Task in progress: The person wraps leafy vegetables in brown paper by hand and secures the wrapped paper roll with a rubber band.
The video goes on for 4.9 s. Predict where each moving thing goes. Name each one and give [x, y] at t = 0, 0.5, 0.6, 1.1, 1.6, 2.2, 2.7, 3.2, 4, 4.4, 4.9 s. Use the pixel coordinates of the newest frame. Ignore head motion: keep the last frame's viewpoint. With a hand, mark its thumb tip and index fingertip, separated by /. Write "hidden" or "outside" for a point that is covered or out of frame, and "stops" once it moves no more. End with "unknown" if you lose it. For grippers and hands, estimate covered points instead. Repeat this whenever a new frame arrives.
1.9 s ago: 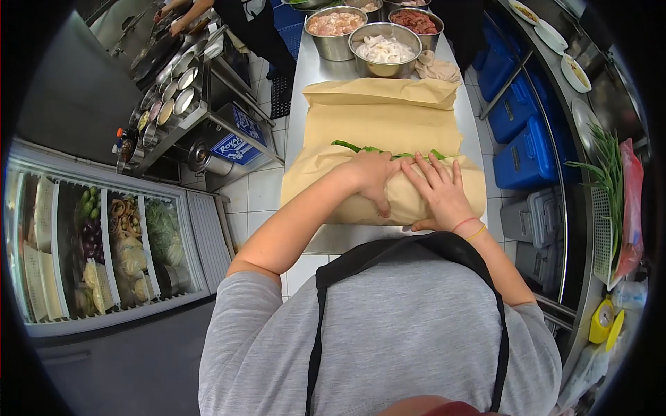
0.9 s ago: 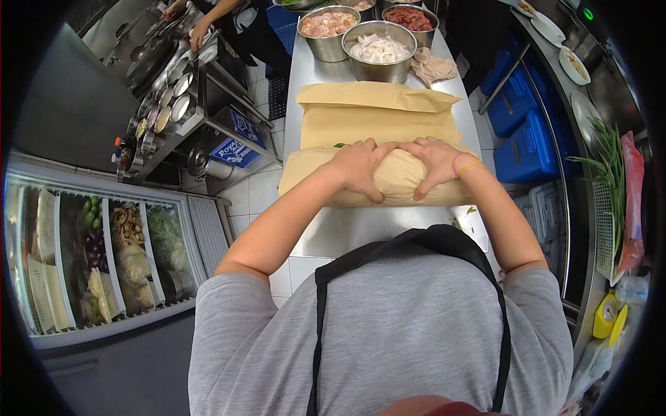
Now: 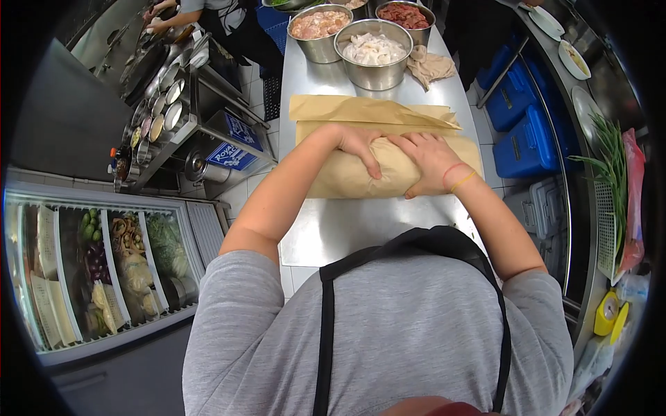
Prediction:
brown paper wrap: [381, 158] [378, 152] [376, 151] [373, 174] [369, 154] [371, 140] [365, 135] [376, 171] [372, 159] [376, 161] [378, 155]
yellow rubber band: [464, 180] [459, 148] [460, 144] [465, 140] [462, 141] [460, 143] [449, 113] [448, 115] [447, 119] [453, 140] [459, 169]
left hand: [373, 179]/[389, 144] [382, 186]/[388, 122] [384, 186]/[388, 126] [383, 207]/[386, 148] [381, 189]/[388, 147] [385, 187]/[388, 120] [379, 170]/[381, 110] [385, 198]/[386, 144] [398, 198]/[398, 142] [387, 188]/[392, 136] [386, 180]/[389, 131]
right hand: [411, 193]/[393, 135] [413, 180]/[390, 130] [414, 179]/[391, 130] [409, 130]/[412, 109] [393, 157]/[388, 126] [411, 174]/[390, 121] [402, 155]/[387, 111] [415, 199]/[397, 141] [414, 172]/[393, 140] [414, 191]/[402, 132] [405, 181]/[401, 122]

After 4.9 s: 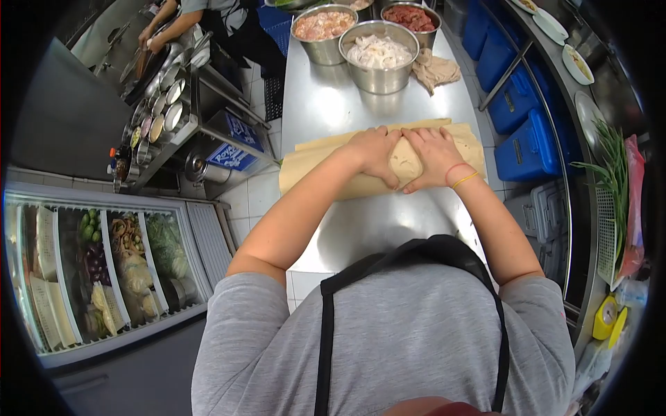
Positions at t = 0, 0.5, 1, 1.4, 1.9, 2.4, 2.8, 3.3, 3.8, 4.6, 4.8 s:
brown paper wrap: [383, 161] [376, 146] [378, 176] [379, 229] [379, 225] [378, 230] [379, 229] [378, 240] [374, 246] [385, 234] [381, 236]
yellow rubber band: [464, 178] [445, 107] [450, 137] [456, 195] [456, 184] [458, 180] [457, 181] [464, 208] [454, 246] [448, 193] [419, 176]
left hand: [391, 187]/[395, 138] [394, 141]/[389, 123] [407, 168]/[396, 153] [406, 226]/[396, 198] [413, 187]/[398, 199] [417, 197]/[399, 212] [413, 200]/[403, 213] [412, 228]/[390, 214] [381, 192]/[368, 185] [415, 200]/[419, 197] [410, 194]/[412, 190]
right hand: [411, 189]/[407, 129] [402, 148]/[397, 122] [408, 185]/[404, 150] [407, 244]/[405, 204] [405, 236]/[399, 212] [402, 224]/[397, 204] [402, 225]/[398, 199] [410, 258]/[406, 217] [400, 244]/[397, 225] [383, 158]/[387, 134] [390, 133]/[397, 117]

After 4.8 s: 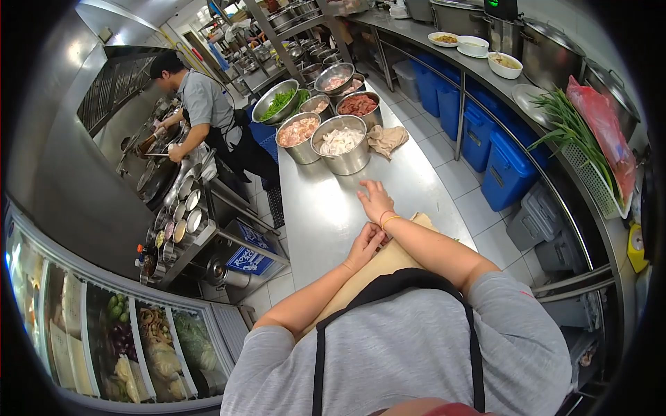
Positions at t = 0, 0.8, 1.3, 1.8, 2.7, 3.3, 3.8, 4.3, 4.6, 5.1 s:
brown paper wrap: [370, 272] [373, 275] [373, 271] [380, 271] [385, 268] [387, 266] [382, 257] [374, 250] [373, 254] [370, 260]
yellow rubber band: [390, 220] [395, 221] [386, 221] [392, 222] [402, 248] [402, 254] [389, 247] [366, 250] [377, 258] [371, 257]
left hand: [382, 232]/[384, 230] [382, 232]/[381, 235] [368, 229]/[365, 234] [360, 234]/[372, 222] [377, 250]/[382, 253] [377, 253]/[386, 252] [363, 244]/[370, 243] [358, 241]/[363, 240] [353, 251]/[357, 256] [352, 254]/[358, 254]
right hand: [356, 195]/[360, 183] [366, 207]/[365, 198] [375, 234]/[377, 235] [424, 219]/[418, 214] [429, 261]/[440, 263] [439, 274]/[432, 240] [406, 272]/[403, 267] [354, 289]/[364, 278] [404, 279]/[408, 273] [386, 263]/[380, 262]

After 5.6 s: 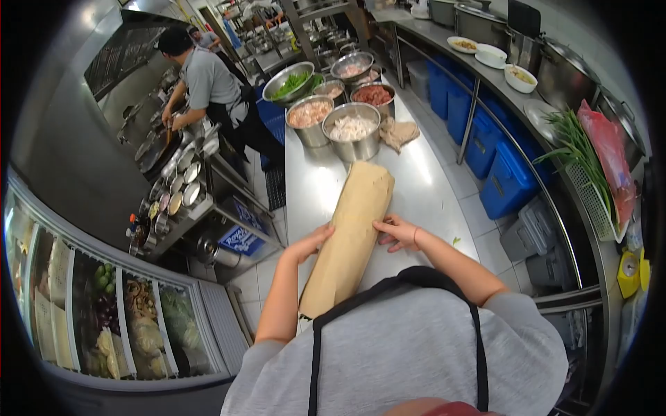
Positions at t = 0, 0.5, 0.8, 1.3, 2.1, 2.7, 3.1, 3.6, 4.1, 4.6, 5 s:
brown paper wrap: [349, 237] [345, 235] [335, 236] [340, 234] [340, 230] [336, 240] [333, 240] [325, 231] [328, 232] [344, 232] [358, 240]
yellow rubber band: [354, 226] [349, 218] [339, 221] [345, 224] [344, 220] [341, 223] [339, 223] [328, 212] [330, 214] [345, 224] [362, 231]
left hand: [333, 225]/[334, 224] [339, 218]/[331, 210] [344, 241]/[325, 206] [350, 248]/[335, 211] [349, 245]/[334, 210] [320, 227]/[299, 208] [318, 244]/[315, 236] [315, 241]/[302, 223] [309, 231]/[301, 228] [339, 251]/[315, 212] [350, 256]/[332, 217]
right hand: [373, 223]/[381, 220] [361, 247]/[367, 221] [378, 277]/[362, 257] [440, 261]/[457, 231] [467, 248]/[485, 231] [390, 234]/[395, 210] [357, 236]/[365, 227] [346, 238]/[352, 213] [350, 229]/[353, 228] [360, 238]/[353, 235] [398, 250]/[394, 258]

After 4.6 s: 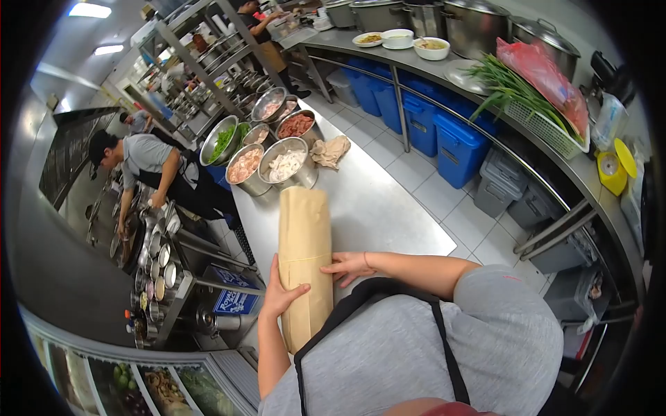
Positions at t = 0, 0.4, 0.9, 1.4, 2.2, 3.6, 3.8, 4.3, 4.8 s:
brown paper wrap: [306, 265] [321, 268] [325, 265] [310, 271] [312, 278] [315, 251] stops
yellow rubber band: [305, 258] [323, 258] [327, 255] [315, 260] [319, 260] [326, 242] stops
left hand: [307, 285]/[275, 257] [319, 285]/[292, 255] [328, 299]/[297, 258] [292, 352]/[277, 333] [288, 334]/[266, 320] [346, 290]/[345, 285] stops
right hand: [320, 266]/[317, 265] [363, 263]/[365, 270] [355, 260]/[351, 269] [335, 273]/[335, 272] [308, 237]/[311, 224] [372, 259]/[373, 254] stops

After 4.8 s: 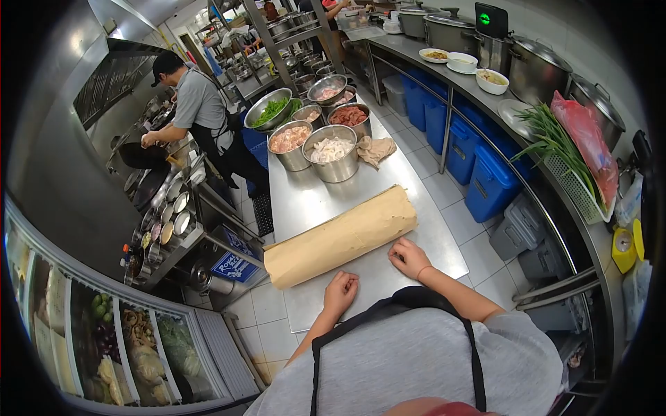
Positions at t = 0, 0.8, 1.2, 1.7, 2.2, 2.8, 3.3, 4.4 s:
brown paper wrap: [341, 237] [341, 237] [341, 237] [342, 235] [374, 237] [373, 227] [289, 229] [366, 164]
yellow rubber band: [354, 233] [354, 233] [354, 233] [351, 231] [376, 237] [384, 219] [290, 219] [349, 186]
left hand: [356, 283]/[356, 280] [357, 282]/[356, 278] [356, 276]/[352, 264] [336, 252]/[328, 214] [370, 260]/[353, 219] [383, 250]/[360, 202] [293, 242]/[266, 216] [351, 214]/[331, 155]
right hand: [393, 259]/[394, 257] [393, 258]/[395, 256] [389, 247]/[389, 248] [374, 244]/[368, 250] [400, 239]/[387, 237] [415, 226]/[393, 224] [313, 221]/[306, 221] [374, 191]/[373, 171]

